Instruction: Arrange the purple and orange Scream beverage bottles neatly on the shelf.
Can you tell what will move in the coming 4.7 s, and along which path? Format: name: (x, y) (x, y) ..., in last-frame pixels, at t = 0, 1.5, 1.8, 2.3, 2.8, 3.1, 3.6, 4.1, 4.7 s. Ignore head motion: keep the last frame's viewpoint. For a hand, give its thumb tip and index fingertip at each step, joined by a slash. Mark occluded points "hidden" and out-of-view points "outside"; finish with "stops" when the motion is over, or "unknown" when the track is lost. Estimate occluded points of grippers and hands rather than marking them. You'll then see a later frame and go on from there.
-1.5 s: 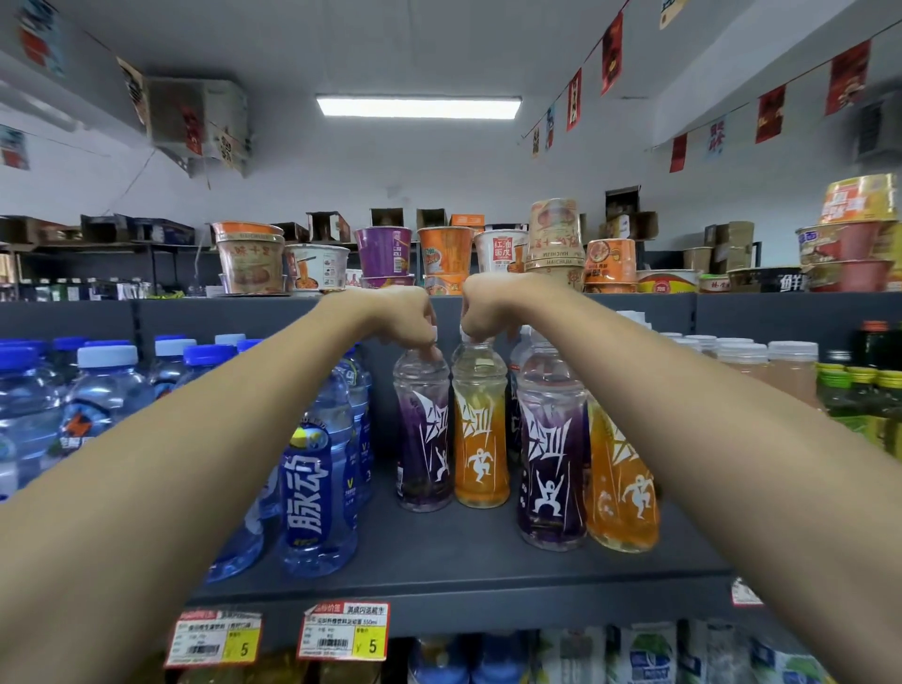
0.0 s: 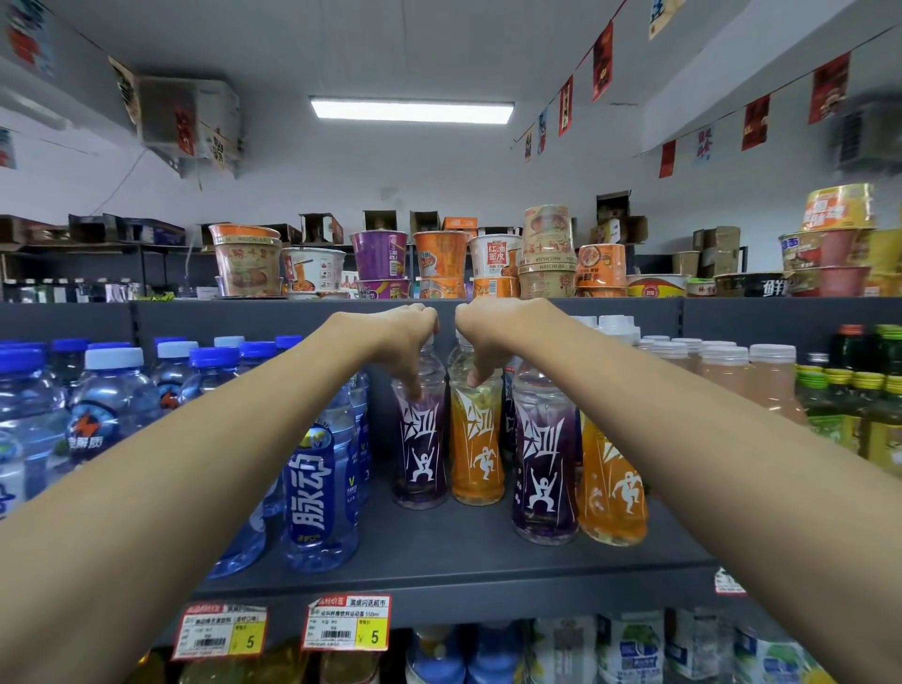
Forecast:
purple Scream bottle: (420, 427) (412, 386) stops
orange Scream bottle: (476, 423) (504, 429) stops
purple Scream bottle: (544, 444) (448, 442) (424, 444) (422, 442) (418, 442) (417, 440) (418, 442) (417, 443) (466, 461)
orange Scream bottle: (612, 458) (514, 436) (493, 439) (489, 438) (489, 436) (493, 436) (492, 438) (493, 440) (507, 448)
left hand: (422, 406)/(435, 329) (494, 525)/(437, 476) (460, 573)/(422, 479) (453, 564)/(407, 467) (443, 557)/(410, 484) (438, 558)/(406, 478) (436, 553)/(401, 475) (435, 550)/(392, 466) (593, 524)/(592, 501)
right hand: (464, 383)/(472, 333) (487, 493)/(541, 431) (480, 553)/(516, 429) (486, 559)/(496, 471) (476, 555)/(494, 477) (481, 557)/(499, 481) (480, 557)/(495, 490) (479, 560)/(495, 495) (605, 457)/(599, 426)

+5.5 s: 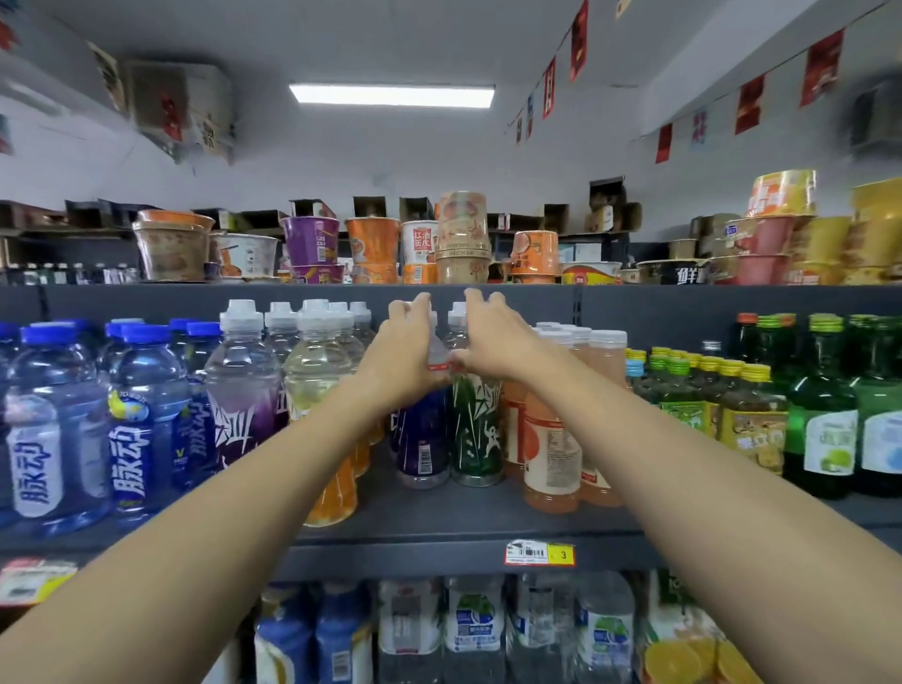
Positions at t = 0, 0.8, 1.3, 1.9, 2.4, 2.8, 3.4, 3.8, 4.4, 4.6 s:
blue Scream bottle: (420, 409) (414, 414) (401, 417) stops
left hand: (457, 374)/(427, 297) (452, 376)/(415, 298) (444, 367)/(406, 313) (427, 321)/(417, 308) (430, 319)/(416, 307) (428, 308)/(416, 301) (429, 324)/(418, 309) (426, 319)/(407, 307) (431, 329)/(388, 331) (428, 324)/(392, 335)
right hand: (450, 355)/(468, 296) (457, 328)/(484, 315) (470, 326)/(485, 315) (456, 302)/(459, 301) (444, 317)/(464, 304) (446, 311)/(468, 301) (445, 322)/(463, 302) (451, 319)/(465, 302) (455, 314)/(489, 323) (453, 322)/(492, 330)

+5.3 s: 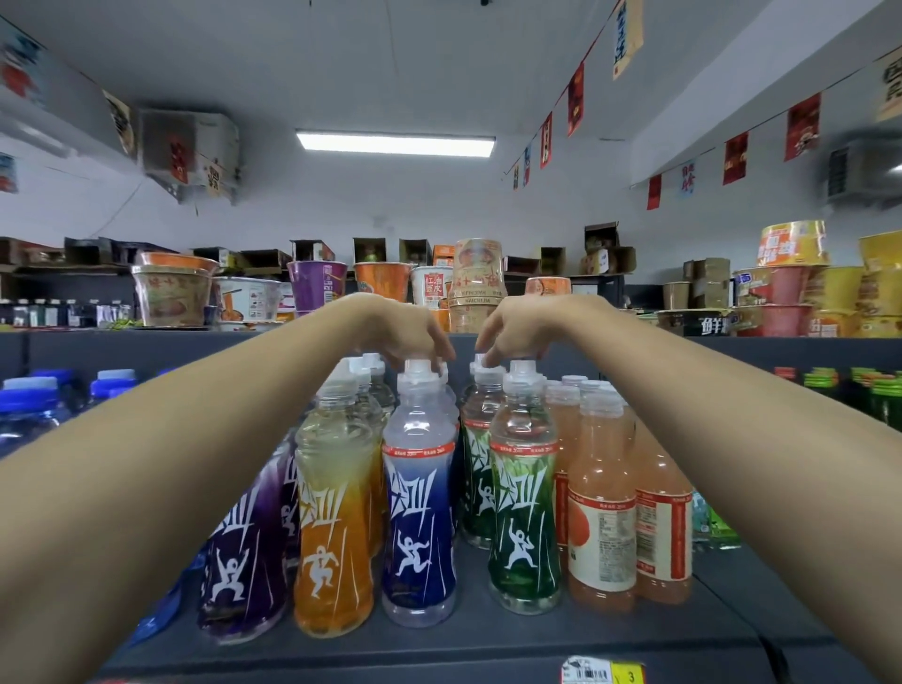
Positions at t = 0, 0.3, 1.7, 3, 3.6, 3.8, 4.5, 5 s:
left hand: (419, 360)/(452, 363) (422, 361)/(451, 368) (451, 383)/(433, 366) (467, 342)/(449, 391) (450, 493)/(393, 416) (461, 606)/(398, 484) (449, 627)/(392, 496) (449, 636)/(404, 499)
right hand: (482, 362)/(475, 354) (485, 362)/(476, 356) (493, 375)/(477, 373) (479, 353)/(497, 396) (495, 490)/(560, 414) (487, 613)/(551, 483) (496, 634)/(535, 501) (499, 630)/(537, 504)

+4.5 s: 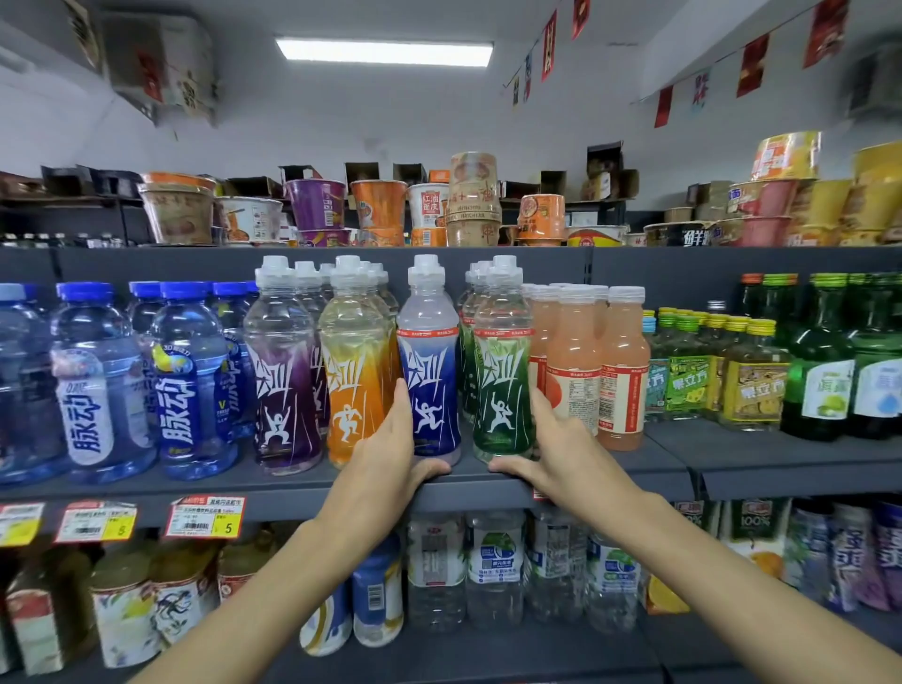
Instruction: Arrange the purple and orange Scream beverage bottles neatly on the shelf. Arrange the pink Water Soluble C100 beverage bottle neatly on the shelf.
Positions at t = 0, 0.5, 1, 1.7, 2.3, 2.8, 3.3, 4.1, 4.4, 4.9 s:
pink C100 bottle: (574, 367) (574, 367) (574, 367) (584, 376) (584, 376) (590, 376) (619, 380) (707, 377) (698, 376) (684, 371)
pink C100 bottle: (622, 369) (622, 369) (622, 369) (625, 370) (634, 372) (639, 374) (658, 376) (758, 376) (750, 373) (730, 368)
left hand: (450, 462)/(402, 367) (450, 467)/(412, 368) (449, 435)/(446, 396) (617, 377)/(600, 287) (615, 357)/(585, 274) (605, 347)/(598, 271) (633, 353)/(632, 276) (752, 367)/(719, 275) (718, 379)/(712, 275) (707, 375)/(695, 278)
right hand: (486, 463)/(519, 373) (488, 461)/(521, 375) (500, 439)/(530, 386) (631, 348)/(650, 284) (623, 341)/(637, 281) (626, 322)/(645, 285) (651, 333)/(652, 280) (738, 329)/(749, 282) (734, 350)/(742, 276) (711, 347)/(723, 276)

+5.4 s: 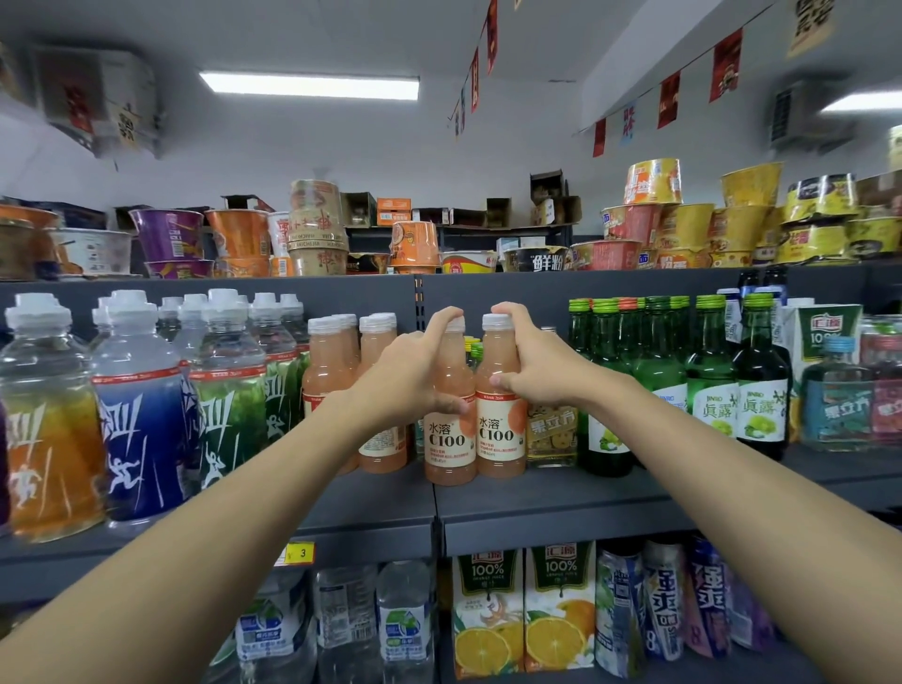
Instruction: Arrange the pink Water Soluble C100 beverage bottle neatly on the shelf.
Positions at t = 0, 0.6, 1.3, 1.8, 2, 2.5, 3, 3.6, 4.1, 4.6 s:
pink C100 bottle: (330, 392) (330, 392) (333, 401) (332, 403) (334, 415) (337, 420) (338, 420) (445, 425) (490, 418) (493, 414)
pink C100 bottle: (381, 395) (381, 395) (376, 396) (380, 398) (387, 410) (391, 415) (393, 416) (507, 421) (553, 413) (551, 408)
left hand: (470, 411)/(458, 308) (424, 339)/(409, 284) (343, 346)/(340, 328) (337, 334)/(337, 311) (330, 325)/(342, 307) (360, 348)/(353, 318) (355, 369)/(352, 315) (468, 365)/(463, 312) (519, 370)/(501, 298) (511, 428)/(495, 308)
right hand: (491, 378)/(493, 306) (471, 344)/(486, 279) (364, 344)/(369, 306) (357, 329)/(371, 309) (369, 333)/(367, 313) (361, 341)/(361, 316) (366, 344)/(370, 316) (487, 338)/(477, 313) (538, 340)/(527, 307) (534, 411)/(525, 307)

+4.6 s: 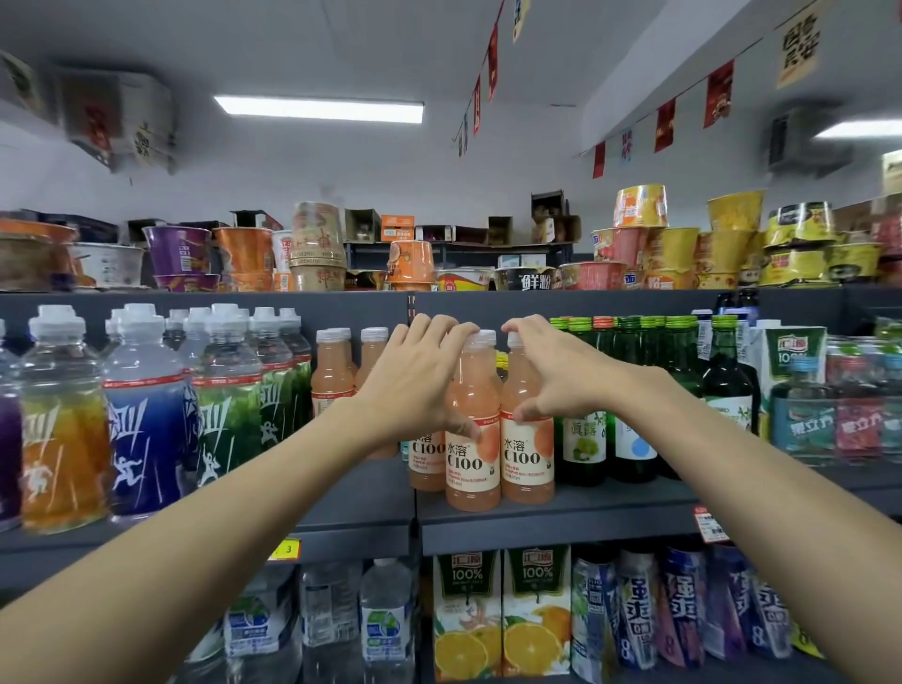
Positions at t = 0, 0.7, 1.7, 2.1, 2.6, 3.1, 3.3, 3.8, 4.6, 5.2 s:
left hand: (485, 436)/(474, 325) (375, 403)/(367, 310) (333, 353)/(341, 327) (338, 346)/(343, 339) (343, 357)/(339, 343) (341, 360)/(331, 343) (335, 364)/(341, 351) (336, 369)/(340, 349) (328, 389)/(350, 355) (352, 373)/(346, 329)
right hand: (509, 421)/(503, 324) (402, 340)/(405, 295) (367, 346)/(369, 321) (363, 337)/(380, 339) (374, 352)/(379, 345) (376, 352)/(380, 346) (378, 355)/(379, 345) (364, 344)/(380, 341) (364, 373)/(378, 344) (370, 345)/(382, 318)

